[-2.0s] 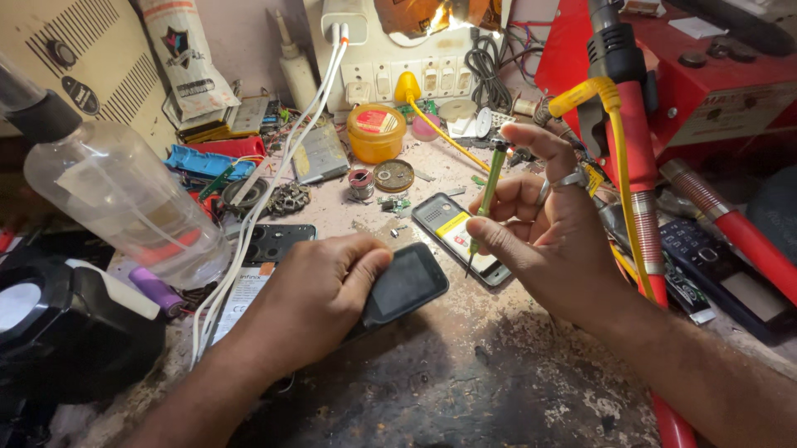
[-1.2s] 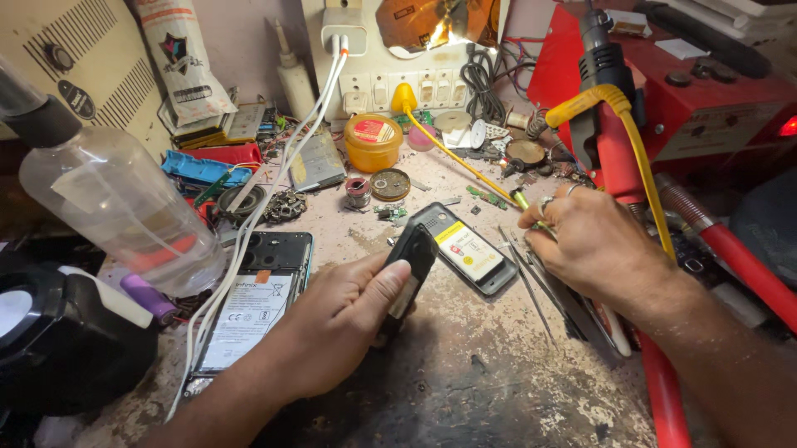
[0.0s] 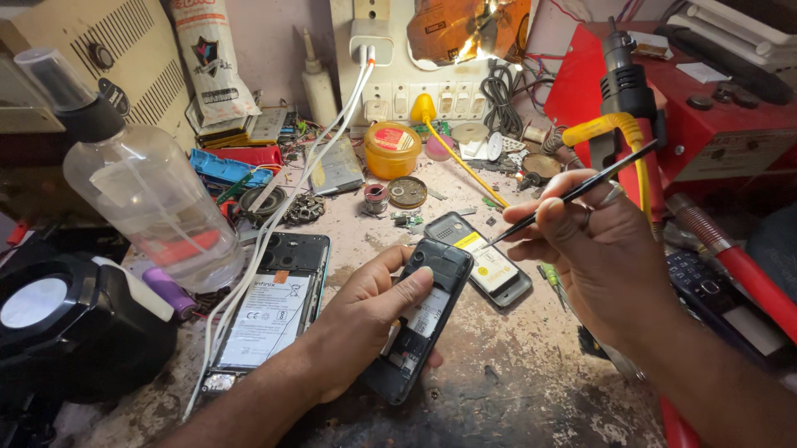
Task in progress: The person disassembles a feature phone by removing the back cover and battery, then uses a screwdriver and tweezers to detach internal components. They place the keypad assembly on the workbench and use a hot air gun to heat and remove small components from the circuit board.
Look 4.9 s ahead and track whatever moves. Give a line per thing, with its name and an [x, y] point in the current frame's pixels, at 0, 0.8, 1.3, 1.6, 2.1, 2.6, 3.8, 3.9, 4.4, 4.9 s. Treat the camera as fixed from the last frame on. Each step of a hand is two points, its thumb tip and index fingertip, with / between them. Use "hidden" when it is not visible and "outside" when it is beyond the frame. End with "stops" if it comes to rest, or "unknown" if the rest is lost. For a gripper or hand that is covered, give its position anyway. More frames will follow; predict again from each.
black feature phone body: [420, 317] [421, 323] [416, 317] [409, 308] [408, 310] [410, 310] [451, 340] [450, 342] [449, 346] [450, 353]
dark metal tweezers: [573, 193] [583, 206] [580, 191] [531, 224] [536, 213] [539, 190] [584, 209] [584, 209] [583, 216] [577, 221]
left hand: [430, 271]/[443, 275] [428, 273]/[443, 274] [427, 273]/[435, 274] [420, 280]/[418, 260] [422, 283]/[418, 260] [426, 282]/[420, 260] [460, 347]/[479, 312] stops
right hand: [549, 207]/[542, 201] [535, 223]/[542, 207] [526, 218]/[535, 212] [508, 262]/[514, 257] [512, 255]/[512, 249] [508, 249]/[517, 248] [555, 246]/[556, 216] [558, 246]/[558, 216] [552, 255]/[554, 226] [552, 255]/[554, 228]

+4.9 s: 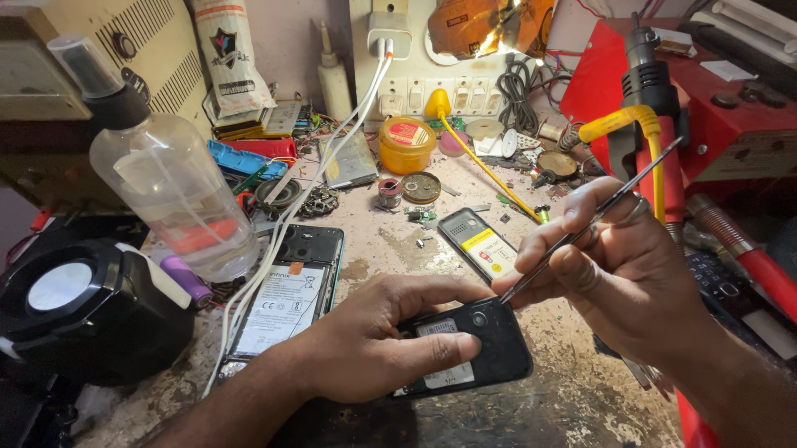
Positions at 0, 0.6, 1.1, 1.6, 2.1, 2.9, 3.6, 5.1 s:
black feature phone body: [461, 348] [427, 306] [416, 286] [415, 270] [415, 259] [419, 253] [420, 257] [463, 261]
dark metal tweezers: [593, 219] [604, 185] [562, 209] [565, 222] [574, 269] [601, 317] [596, 332] [653, 335]
left hand: [470, 348]/[496, 310] [442, 274]/[441, 269] [416, 254]/[413, 240] [403, 231]/[405, 226] [399, 225]/[382, 196] [408, 237]/[373, 201] [406, 239]/[380, 206] [436, 230]/[433, 240]
right hand: [567, 253]/[569, 226] [560, 214]/[564, 204] [541, 253]/[545, 246] [532, 256]/[524, 258] [521, 309]/[543, 274] [507, 330]/[529, 296] [497, 344]/[498, 321] [546, 293]/[586, 287]

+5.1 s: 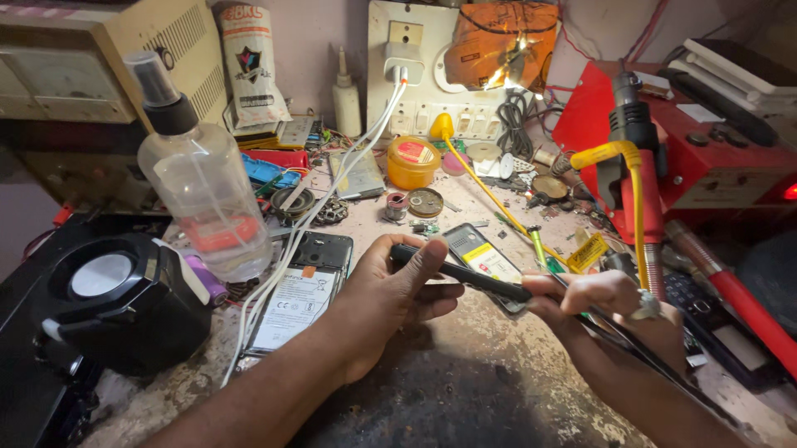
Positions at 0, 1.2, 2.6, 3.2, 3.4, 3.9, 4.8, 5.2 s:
black feature phone body: [461, 274] [403, 225] [486, 132] [482, 126] [475, 127] [435, 171] [433, 295] [437, 301]
dark metal tweezers: [635, 348] [484, 360] hidden hidden hidden [516, 250] [555, 206] [556, 246]
left hand: [437, 243]/[432, 253] [415, 227]/[371, 207] [496, 123]/[456, 106] [473, 114]/[445, 112] [465, 111]/[439, 108] [427, 177]/[394, 131] [423, 294]/[417, 258] [428, 299]/[424, 274]
right hand: [538, 308]/[575, 302] [478, 375]/[472, 357] outside outside outside [530, 282]/[530, 273] [532, 208]/[532, 208] [510, 268]/[528, 239]

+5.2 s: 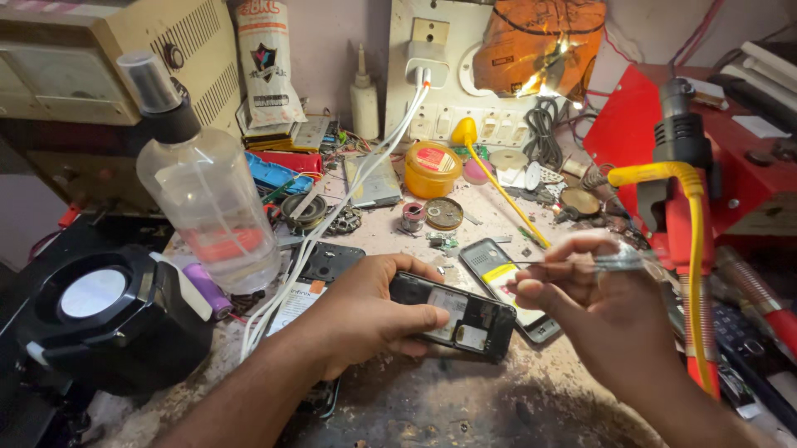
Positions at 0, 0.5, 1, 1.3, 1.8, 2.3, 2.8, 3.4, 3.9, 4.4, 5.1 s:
black feature phone body: [452, 316] [458, 304] [457, 307] [461, 272] [459, 303] [484, 322] [491, 334] [508, 362] [455, 346] [451, 376] [438, 383]
dark metal tweezers: [583, 264] [630, 293] [616, 291] [630, 270] [599, 242] [656, 313] [655, 337] [595, 255] [646, 298] [607, 303] [586, 343]
left hand: [443, 314]/[439, 286] [449, 302]/[442, 278] [454, 309]/[453, 278] [472, 318]/[454, 229] [461, 365]/[478, 273] [488, 377]/[496, 287] [508, 391]/[509, 327] [504, 415]/[528, 327] [430, 254]/[495, 337] [430, 259]/[496, 361] [435, 268]/[486, 369]
right hand: [531, 285]/[552, 255] [549, 299]/[578, 274] [538, 296]/[560, 273] [555, 277]/[578, 257] [572, 268]/[560, 250] [559, 301]/[597, 275] [536, 317]/[572, 299] [568, 270]/[563, 257] [550, 303]/[575, 270] [530, 326]/[532, 303] [511, 345]/[512, 330]

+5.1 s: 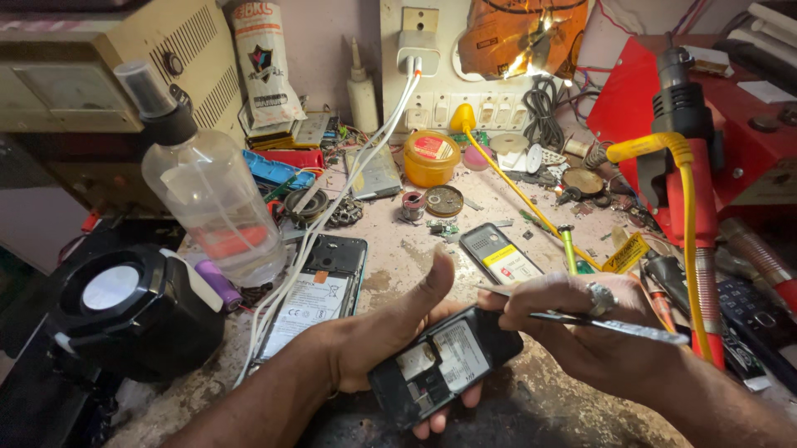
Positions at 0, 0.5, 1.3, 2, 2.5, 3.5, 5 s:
black feature phone body: [446, 366] [456, 372] [453, 360] [453, 363] [449, 368] [481, 314] [445, 269]
dark metal tweezers: [592, 322] [571, 235] [571, 351] [575, 324] [542, 325] [609, 208] [527, 251]
black phone rear frame: hidden hidden hidden hidden hidden [505, 319] [552, 315]
left hand: [437, 255]/[494, 352] [465, 276]/[488, 383] [432, 240]/[502, 352] [433, 240]/[507, 344] [438, 240]/[506, 352] [473, 266]/[506, 322] [412, 227]/[463, 240]
right hand: [517, 327]/[517, 312] [526, 280]/[524, 256] [496, 356]/[487, 335] [492, 342]/[478, 325] [482, 345]/[471, 326] [564, 237]/[556, 208] [517, 267]/[513, 211]

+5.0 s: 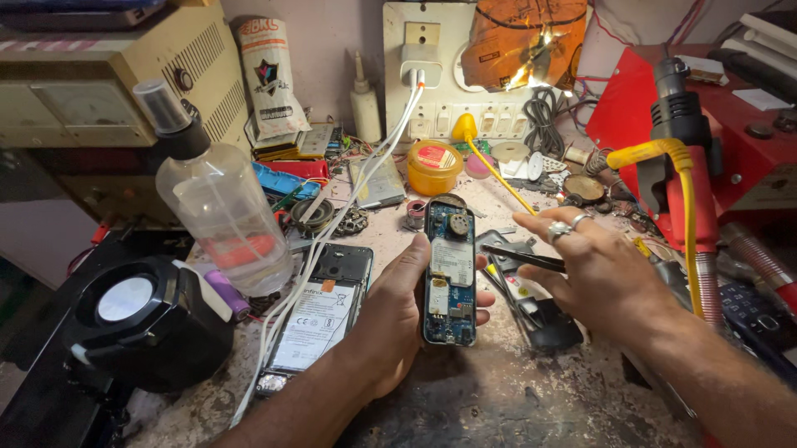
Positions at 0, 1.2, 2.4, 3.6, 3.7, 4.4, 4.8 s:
black feature phone body: [450, 276] [458, 278] [461, 277] [511, 283] [511, 261] stops
dark metal tweezers: [529, 258] [508, 325] [578, 224] [590, 202] [586, 204] [564, 240] [566, 284]
phone circuit board with screen: [450, 274] [463, 281] [525, 259] [529, 238] [525, 239] [497, 280] [465, 253]
left hand: [416, 235]/[466, 248] [455, 253]/[428, 215] [463, 269]/[423, 216] [504, 311]/[509, 241] [504, 290]/[509, 237] [486, 279]/[497, 253] [467, 252]/[463, 226]
right hand: [520, 273]/[515, 218] [495, 327]/[494, 290] [539, 246]/[525, 258] [555, 215]/[532, 223] [549, 219]/[526, 226] [522, 269]/[515, 262] [501, 341]/[502, 297]

